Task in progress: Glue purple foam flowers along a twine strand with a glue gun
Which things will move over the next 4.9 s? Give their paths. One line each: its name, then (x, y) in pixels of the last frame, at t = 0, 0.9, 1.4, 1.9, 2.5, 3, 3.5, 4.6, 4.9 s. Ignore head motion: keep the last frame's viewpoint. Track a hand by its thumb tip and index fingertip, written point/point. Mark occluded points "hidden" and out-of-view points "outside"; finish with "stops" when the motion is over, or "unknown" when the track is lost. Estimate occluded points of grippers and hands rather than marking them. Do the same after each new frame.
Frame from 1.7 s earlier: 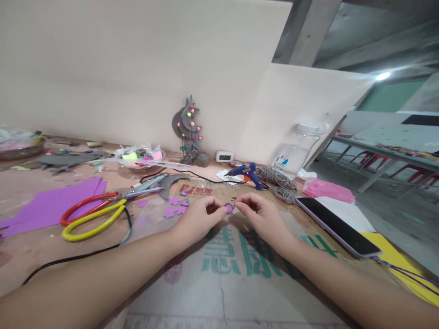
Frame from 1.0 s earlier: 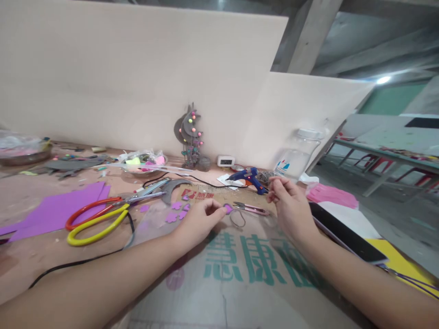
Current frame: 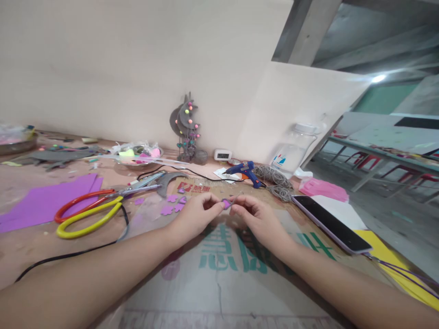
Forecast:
left hand: (227, 204)/(221, 212) (227, 202)/(226, 213) (221, 196)/(223, 199) (225, 204)/(224, 212) (224, 203)/(224, 211) (225, 207)/(225, 212) (225, 207)/(227, 210) (224, 202)/(221, 208) (224, 202)/(221, 209)
right hand: (234, 206)/(229, 206) (236, 201)/(236, 212) (231, 205)/(232, 214) (235, 203)/(235, 217) (231, 208)/(230, 216) (234, 204)/(235, 217) (231, 208)/(234, 215) (249, 201)/(243, 195) (248, 198)/(242, 198)

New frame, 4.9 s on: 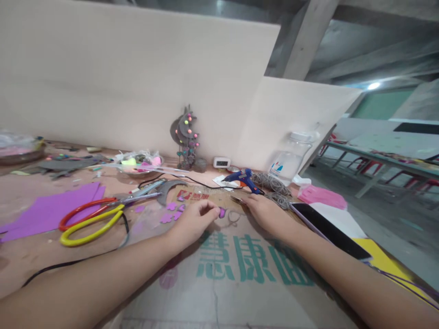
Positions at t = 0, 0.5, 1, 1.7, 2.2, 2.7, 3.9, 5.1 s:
pink thread snips: (239, 200) (250, 187) (235, 212) (234, 215) (233, 216) hidden (229, 220) (229, 219)
short twine strand: (233, 217) (233, 213) (233, 216) (233, 217) (233, 218) hidden (237, 206) (237, 206)
left hand: (220, 208)/(218, 215) (219, 206)/(217, 213) (217, 207)/(214, 213) (219, 213)/(216, 219) (220, 214)/(218, 220) (222, 218)/(221, 224) (174, 188)/(179, 190) (169, 206)/(175, 202)
right hand: (245, 204)/(239, 204) (262, 197)/(248, 188) (244, 219)/(232, 208) (242, 222)/(231, 212) (244, 220)/(233, 214) unknown

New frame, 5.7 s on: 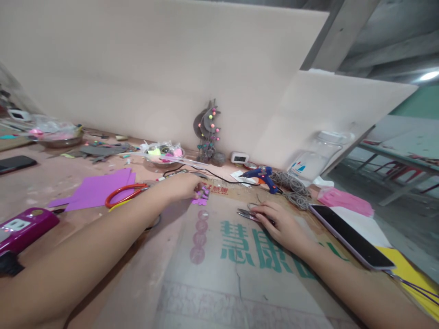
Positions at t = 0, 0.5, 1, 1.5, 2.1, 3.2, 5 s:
flat purple foam flower: hidden hidden hidden hidden (249, 200) (259, 230) (257, 229)
pink thread snips: (248, 215) (251, 215) (252, 217) (251, 217) (269, 223) stops
left hand: (194, 196)/(197, 195) (197, 195)/(196, 196) (197, 195)/(196, 194) (200, 191)/(197, 191) (242, 199)/(239, 201) (254, 231)/(253, 230) (253, 233)/(255, 221)
right hand: (258, 216)/(251, 212) (259, 216)/(252, 213) (260, 216)/(252, 213) (260, 216)/(251, 213) (272, 212)/(265, 222) (262, 229)/(260, 229) unknown

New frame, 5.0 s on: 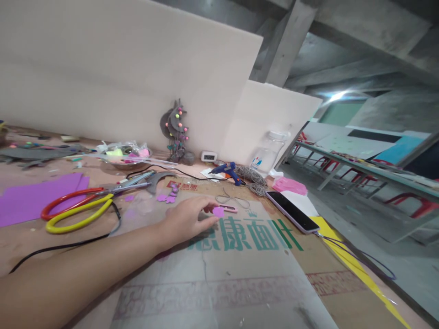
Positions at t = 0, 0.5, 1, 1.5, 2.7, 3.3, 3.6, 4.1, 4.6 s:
flat purple foam flower: (218, 212) (218, 213) (217, 209) (216, 205) (212, 202) stops
blue glue gun: (226, 170) (226, 170) (226, 170) (226, 170) (228, 169) (246, 170) (247, 188) (248, 168) (228, 167)
left hand: (216, 217)/(218, 207) (215, 218)/(218, 207) (214, 216)/(217, 203) (213, 210)/(217, 200) (209, 199)/(204, 208) stops

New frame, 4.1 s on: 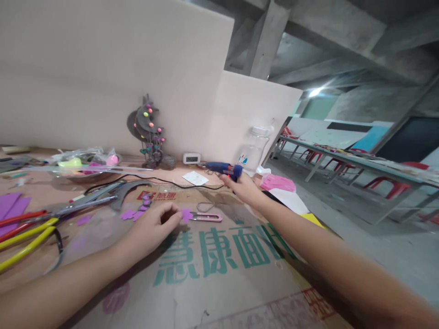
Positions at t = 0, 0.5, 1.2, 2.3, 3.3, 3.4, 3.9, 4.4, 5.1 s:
blue glue gun: (225, 170) (207, 169) stops
short twine strand: (208, 205) (208, 205) (197, 182) hidden hidden hidden hidden hidden hidden
tangled twine bundle: (242, 190) (242, 190) (242, 190) (242, 190) (245, 181) (242, 178) (244, 125) (210, 94) (240, 186)
right hand: (219, 177)/(218, 175) (208, 175)/(211, 173) (204, 181)/(203, 184) (277, 150)/(274, 149) (248, 170)/(249, 172) (245, 169)/(247, 171) (253, 116)/(256, 120) (226, 85)/(228, 90) (245, 175)/(240, 175)

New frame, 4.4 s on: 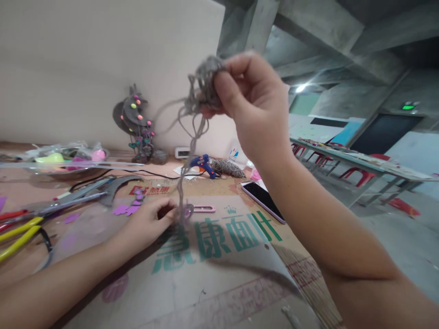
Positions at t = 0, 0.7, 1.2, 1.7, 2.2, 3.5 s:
flat purple foam flower: (184, 212) (182, 210) (179, 204) (183, 208) (187, 215) (169, 193)
tangled twine bundle: (207, 84) (232, 178) (202, 218) (204, 216) (202, 211) (227, 189)
left hand: (179, 210)/(177, 219) (179, 208)/(176, 217) (178, 202)/(175, 211) (180, 205)/(177, 215) (183, 213)/(179, 223) (165, 194)/(162, 202)
right hand: (221, 76)/(223, 82) (237, 168)/(233, 167) (229, 204)/(225, 201) (223, 203)/(224, 208) (211, 188)/(211, 192) (270, 136)/(263, 142)

